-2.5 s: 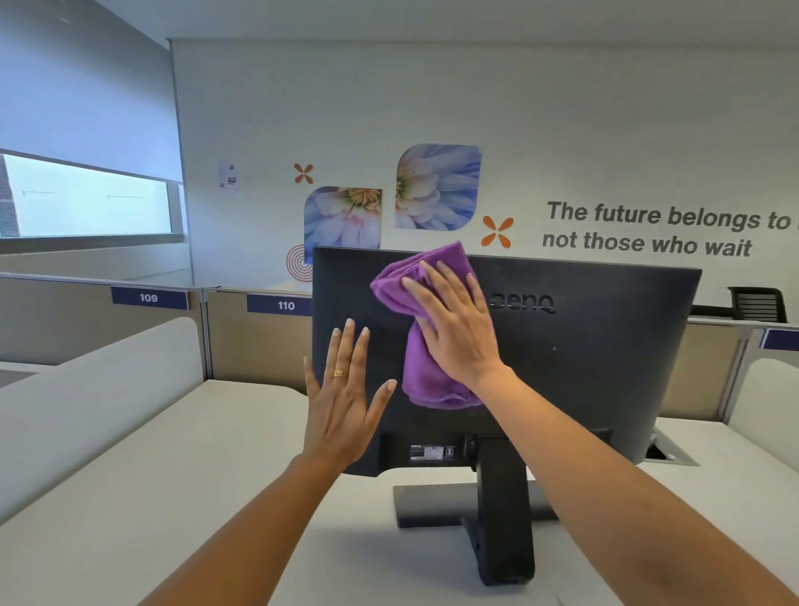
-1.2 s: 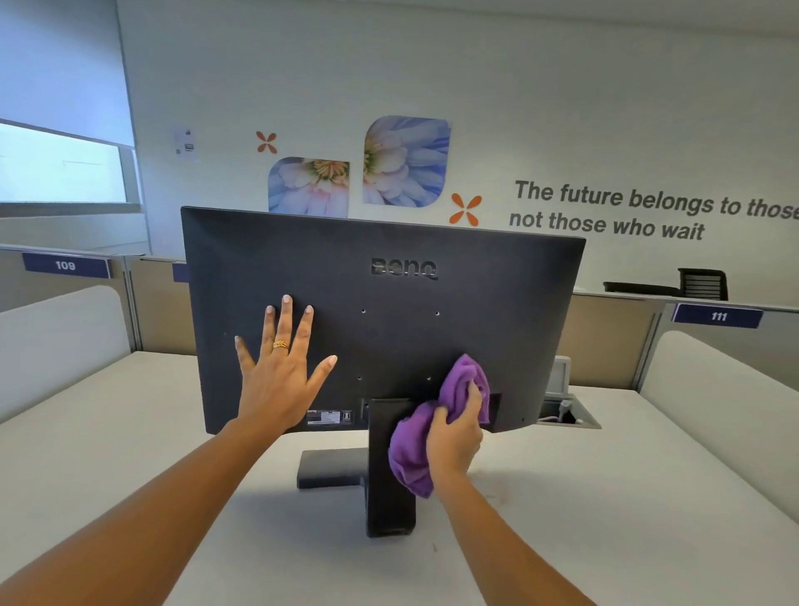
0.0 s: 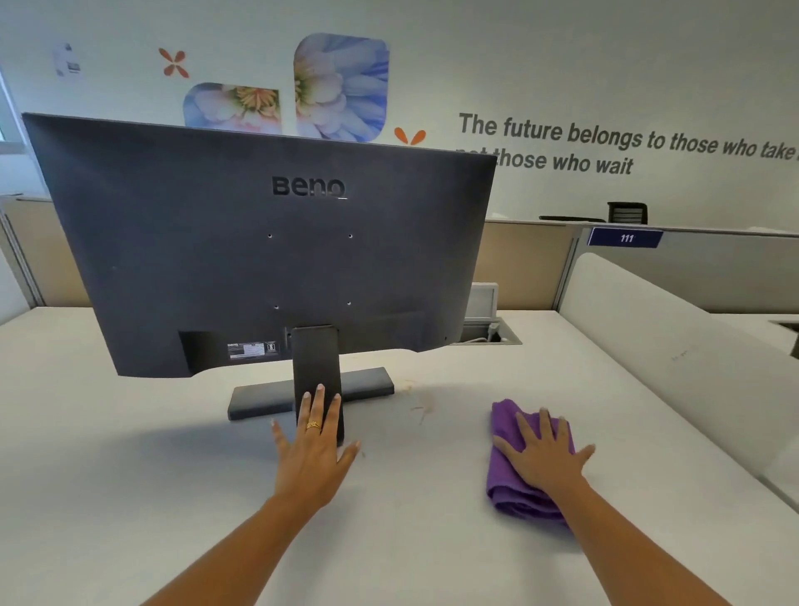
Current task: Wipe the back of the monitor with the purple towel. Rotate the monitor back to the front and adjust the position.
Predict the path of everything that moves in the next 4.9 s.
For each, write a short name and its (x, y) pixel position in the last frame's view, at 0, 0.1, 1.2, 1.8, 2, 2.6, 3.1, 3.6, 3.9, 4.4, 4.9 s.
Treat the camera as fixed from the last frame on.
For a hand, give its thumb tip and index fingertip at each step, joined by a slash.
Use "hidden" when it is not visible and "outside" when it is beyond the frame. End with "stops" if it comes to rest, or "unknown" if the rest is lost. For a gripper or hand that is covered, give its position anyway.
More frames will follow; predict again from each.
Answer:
black BenQ monitor: (275, 256) (275, 256) (307, 252) (303, 251) (303, 250) (298, 249) (292, 252) (282, 260) (277, 267) (253, 278) (248, 298)
left hand: (361, 429)/(334, 417) (365, 430)/(336, 409) (187, 411)/(153, 387) (136, 336)/(100, 335) (145, 345)/(120, 343) (127, 338)/(109, 346) (131, 364)/(105, 374) (150, 393)/(120, 409) (154, 401)/(122, 422) (159, 435)/(129, 450) (206, 495)/(180, 480)
right hand: (495, 435)/(520, 408) (495, 443)/(521, 418) (296, 408)/(350, 375) (294, 408)/(347, 370) (294, 409)/(346, 371) (300, 407)/(348, 368) (317, 406)/(353, 368) (340, 402)/(362, 359) (316, 393)/(345, 350) (125, 406)/(208, 326) (162, 419)/(257, 342)

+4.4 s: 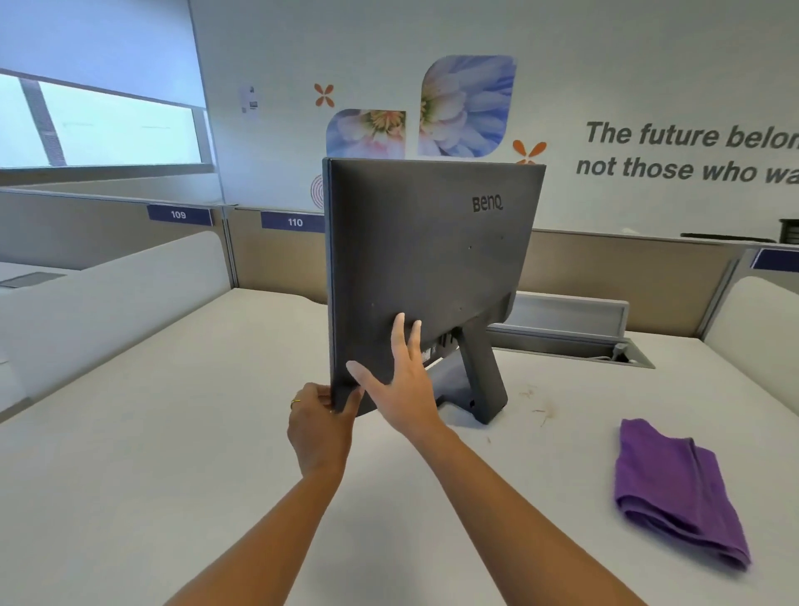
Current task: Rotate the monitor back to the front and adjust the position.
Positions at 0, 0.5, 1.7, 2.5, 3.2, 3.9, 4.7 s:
black BenQ monitor: (427, 275) (441, 285) (497, 298) (510, 288) (514, 275) stops
left hand: (354, 385)/(333, 392) (393, 431)/(372, 418) (544, 516)/(519, 450) (488, 464)/(468, 414) (470, 419)/(449, 385) (430, 380)/(403, 369) (467, 428)/(455, 392)
right hand: (346, 356)/(395, 308) (374, 368)/(432, 324) (591, 431)/(612, 406) (673, 412)/(696, 391) (718, 369)/(722, 361) (636, 414)/(655, 420) (528, 442)/(533, 415)

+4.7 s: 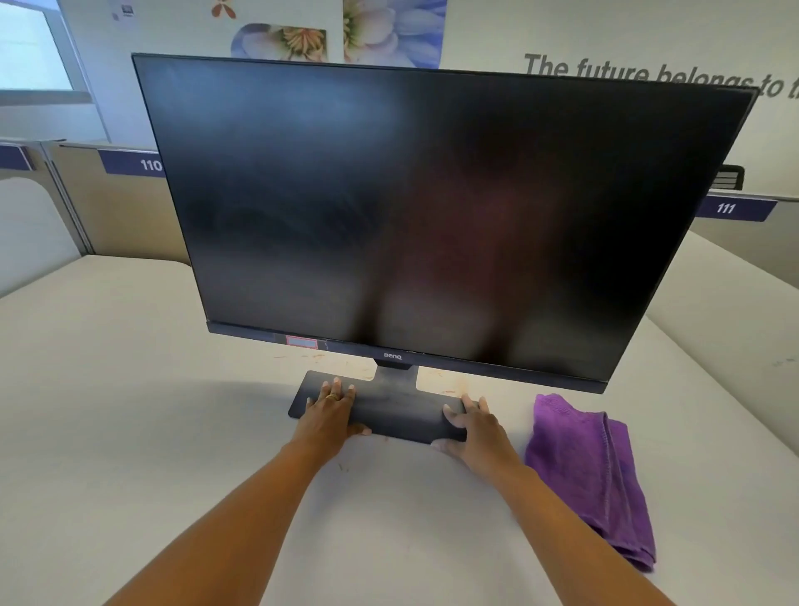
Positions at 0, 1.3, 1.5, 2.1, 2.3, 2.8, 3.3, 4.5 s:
black BenQ monitor: (418, 231) (386, 210) (380, 210) (370, 212) stops
purple towel: (589, 475) (589, 475) (589, 475) (588, 472) (577, 471) (578, 473) (578, 476) (651, 432)
left hand: (364, 422)/(352, 379) (374, 392)/(353, 358) (379, 389)/(355, 361) (588, 457)/(575, 455) (611, 461)/(594, 466) (602, 462)/(590, 457) (586, 443)/(602, 451) (598, 434)/(582, 408)
right hand: (431, 435)/(441, 399) (436, 393)/(439, 368) (448, 392)/(449, 381) (630, 471)/(636, 461) (611, 476)/(631, 468) (619, 478)/(619, 465) (615, 450)/(621, 463) (606, 416)/(619, 391)

